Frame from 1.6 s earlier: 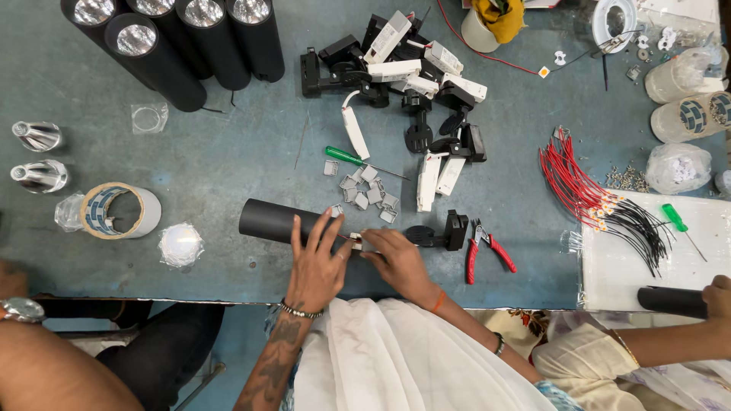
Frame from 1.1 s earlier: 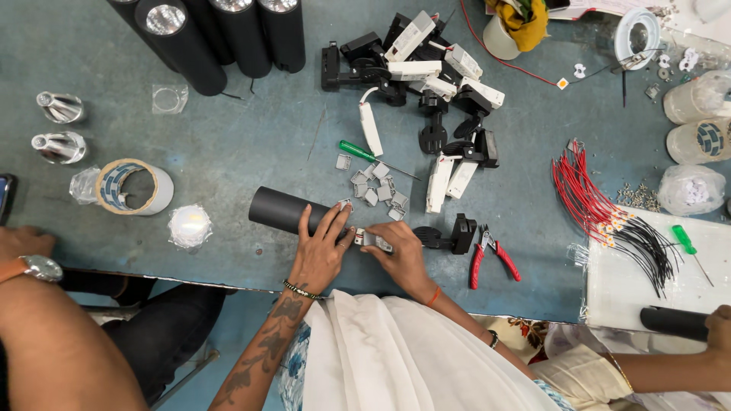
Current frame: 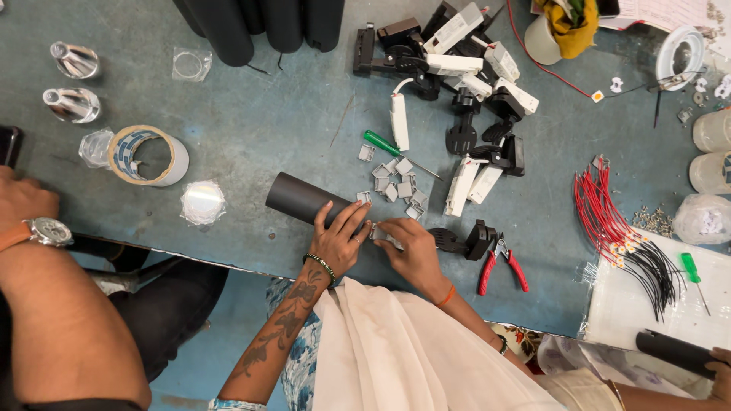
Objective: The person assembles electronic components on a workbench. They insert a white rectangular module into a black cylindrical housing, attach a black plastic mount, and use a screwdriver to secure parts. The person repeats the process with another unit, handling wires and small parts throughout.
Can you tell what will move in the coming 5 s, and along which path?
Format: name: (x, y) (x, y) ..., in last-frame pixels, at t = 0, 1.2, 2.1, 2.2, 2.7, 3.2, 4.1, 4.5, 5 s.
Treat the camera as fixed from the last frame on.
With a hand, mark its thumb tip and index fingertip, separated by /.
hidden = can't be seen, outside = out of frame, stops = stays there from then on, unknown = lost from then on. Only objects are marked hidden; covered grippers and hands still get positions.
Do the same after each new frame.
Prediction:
left hand: (359, 235)/(367, 225) (363, 237)/(363, 233) (365, 236)/(365, 235) (365, 236)/(366, 233) (353, 245)/(367, 224) (357, 255)/(381, 215) (364, 251)/(386, 213) (373, 257)/(384, 210) (369, 247)/(384, 217)

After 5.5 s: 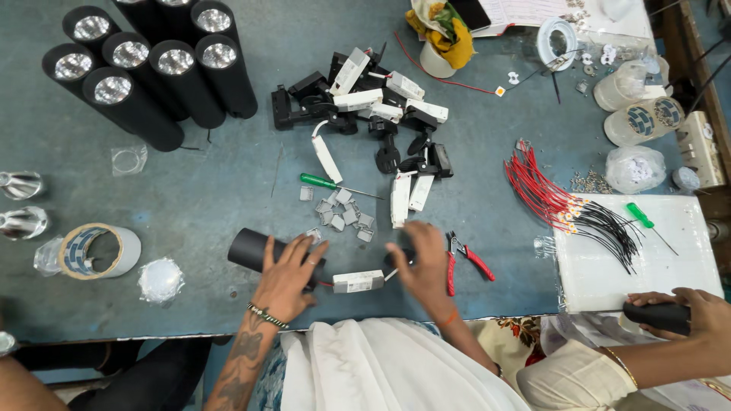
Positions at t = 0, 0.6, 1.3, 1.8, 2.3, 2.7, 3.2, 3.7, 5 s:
black cylindrical housing: (268, 256) (277, 250) (346, 261) (345, 272) (338, 273) (338, 274) (338, 275) (342, 276) (344, 272)
white rectangular driver module: (358, 282) (367, 257) (389, 233) (368, 248) (369, 258) (362, 270) (351, 261) (346, 256) (349, 265)
black plastic mount with round cap: (404, 250) (433, 235) (491, 181) (465, 191) (449, 202) (401, 219) (394, 207) (389, 210) (402, 260)
left hand: (309, 302)/(326, 242) (309, 276)/(317, 224) (369, 284)/(344, 232) (373, 292)/(346, 226) (365, 282)/(360, 253) (367, 287)/(341, 272) (362, 279)/(336, 273) (341, 274)/(336, 242) (363, 291)/(333, 257)
right hand: (387, 249)/(401, 227) (422, 241)/(441, 220) (496, 194)/(510, 156) (471, 195)/(476, 154) (451, 216)/(460, 165) (396, 238)/(408, 184) (386, 221)/(403, 177) (388, 221)/(402, 182) (410, 274)/(423, 242)

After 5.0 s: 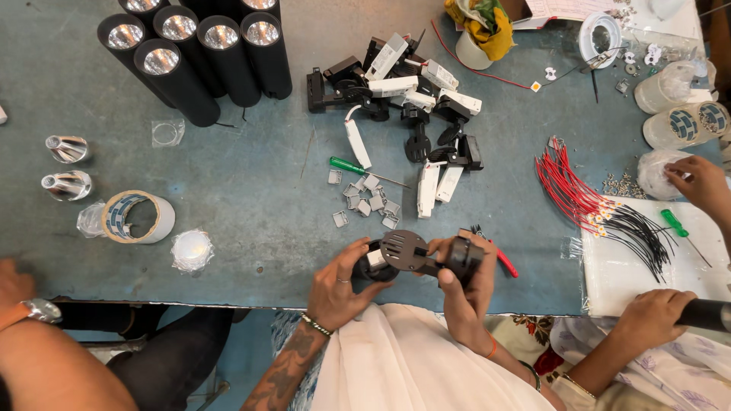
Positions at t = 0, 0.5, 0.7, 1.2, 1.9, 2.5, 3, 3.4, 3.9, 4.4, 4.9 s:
black cylindrical housing: (372, 264) (374, 265) (379, 268) (376, 264) (378, 273) (382, 272) (382, 284) (378, 285) (375, 239) (380, 240) (396, 255)
white rectangular driver module: (376, 258) (382, 268) (380, 258) (378, 257) (383, 271) (386, 271) (386, 278) (385, 281) (377, 229) (376, 231) (395, 246)
black plastic mount with round cap: (436, 257) (446, 274) (439, 269) (446, 263) (446, 287) (455, 287) (461, 291) (459, 295) (433, 257) (436, 240) (456, 235)
left hand: (389, 284)/(364, 248) (376, 278)/(372, 263) (371, 265)/(367, 260) (384, 268)/(383, 241) (381, 287)/(382, 255) (385, 288)/(386, 251) (374, 304)/(373, 257) (374, 298)/(383, 279) (393, 263)/(372, 230) (392, 268)/(369, 231) (399, 280)/(390, 244)
right hand: (443, 272)/(459, 241) (453, 293)/(468, 259) (448, 289)/(461, 254) (456, 275)/(461, 249) (447, 309)/(459, 273) (455, 306)/(464, 275) (464, 311)/(471, 280) (460, 314)/(469, 283) (431, 276)/(447, 252) (443, 248)/(446, 232) (460, 240)/(466, 220)

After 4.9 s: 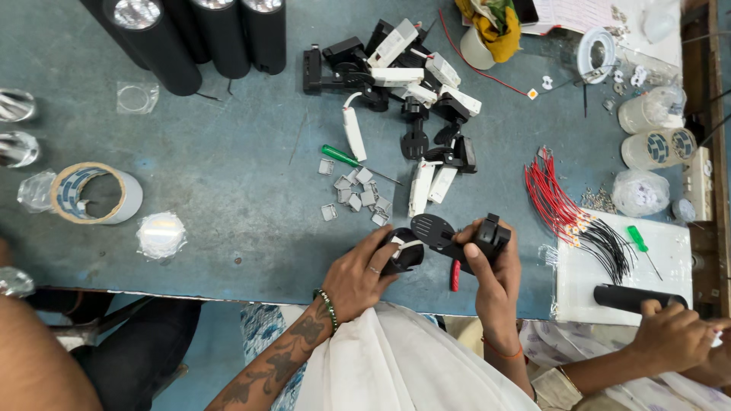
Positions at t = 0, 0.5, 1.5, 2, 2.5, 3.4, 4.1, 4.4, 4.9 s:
white rectangular driver module: (396, 243) (405, 259) (397, 255) (400, 255) (401, 246) (403, 235) (395, 239) (391, 245) (386, 255)
black plastic mount with round cap: (466, 241) (441, 241) (431, 257) (435, 250) (437, 253) (431, 252) (440, 249) (432, 256) (425, 262)
left hand: (396, 277)/(393, 241) (398, 281)/(404, 257) (400, 281)/(383, 228) (396, 273)/(390, 224) (398, 268)/(393, 219) (397, 264)/(398, 223) (393, 266)/(376, 215) (391, 267)/(375, 217) (390, 273)/(385, 218)
right hand: (471, 247)/(477, 227) (447, 250)/(454, 230) (420, 280)/(447, 257) (426, 273)/(449, 250) (426, 272)/(445, 251) (412, 275)/(431, 247) (424, 272)/(439, 248) (421, 281)/(432, 255) (415, 288)/(423, 265)

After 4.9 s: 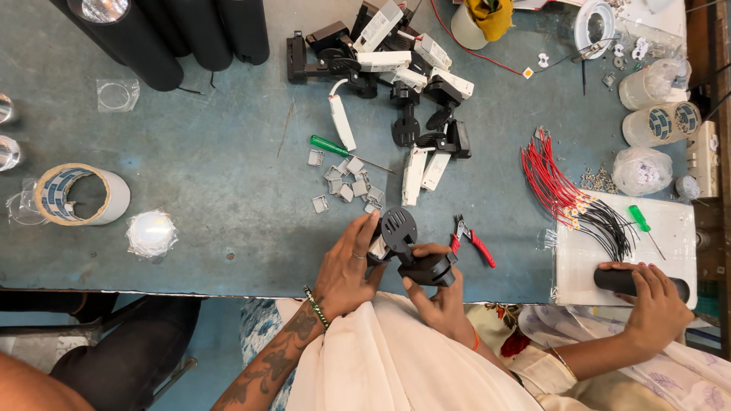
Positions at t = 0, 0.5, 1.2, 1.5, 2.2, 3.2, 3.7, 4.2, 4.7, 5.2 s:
black cylindrical housing: (375, 247) (372, 245) (376, 246) (383, 248) (378, 252) (334, 239) (342, 224) (347, 223) (339, 228) (342, 222)
white rectangular driver module: (377, 248) (379, 248) (383, 249) (385, 250) (404, 238) (412, 233) (419, 226) (413, 228) stops
black plastic mount with round cap: (417, 253) (407, 256) (415, 249) (425, 239) (527, 235) (504, 232) (496, 237) (475, 233) stops
left hand: (382, 266)/(373, 211) (388, 266)/(382, 223) (385, 263)/(390, 227) (388, 268)/(380, 218) (412, 267)/(405, 226) (355, 261)/(357, 227) (370, 243)/(368, 202) (334, 251)/(333, 197) (323, 244)/(308, 207) (325, 241)/(311, 204)
right hand: (407, 280)/(414, 257) (402, 285)/(409, 257) (408, 274)/(419, 254) (420, 266)/(422, 244) (529, 269)/(511, 230) (513, 240)/(495, 233) (499, 243)/(487, 240) (475, 239)/(478, 237) (468, 235)/(479, 236) (468, 235)/(477, 239)

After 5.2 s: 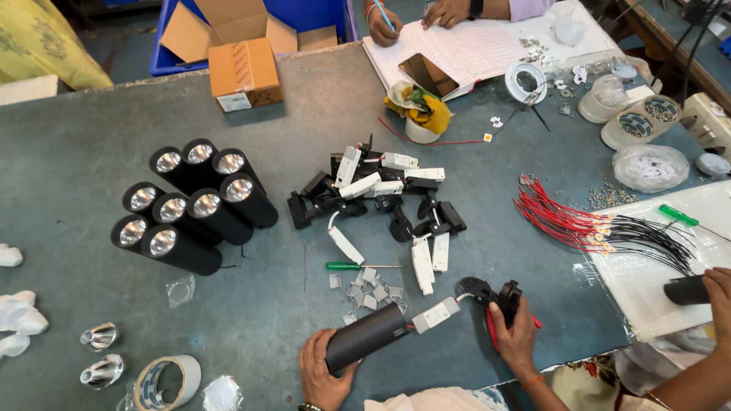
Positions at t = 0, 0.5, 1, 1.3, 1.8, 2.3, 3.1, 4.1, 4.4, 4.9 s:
black cylindrical housing: (365, 337) (366, 341) (358, 340) (355, 340) (355, 340) (350, 348) (321, 348) (331, 352) (342, 348) (340, 380)
white rectangular driver module: (435, 315) (437, 317) (436, 314) (431, 318) (430, 317) (433, 326) (405, 317) (415, 319) (427, 316) (437, 363)
black plastic mount with round cap: (495, 297) (496, 298) (505, 301) (498, 302) (496, 303) (499, 305) (482, 292) (490, 294) (505, 296) (536, 300)
left hand: (358, 360)/(332, 331) (360, 362)/(334, 333) (353, 357)/(327, 338) (345, 350)/(323, 339) (348, 353)/(309, 335) (306, 348)/(318, 336) (277, 361)/(286, 345) (285, 359)/(294, 346) (295, 357)/(307, 348) (296, 354)/(338, 343)
right hand: (493, 305)/(506, 305) (494, 305)/(507, 301) (505, 307)/(508, 302) (501, 308)/(505, 308) (499, 308)/(503, 307) (504, 311)/(502, 305) (502, 292)/(479, 289) (505, 294)/(489, 292) (523, 297)/(502, 293) (572, 311)/(533, 295)

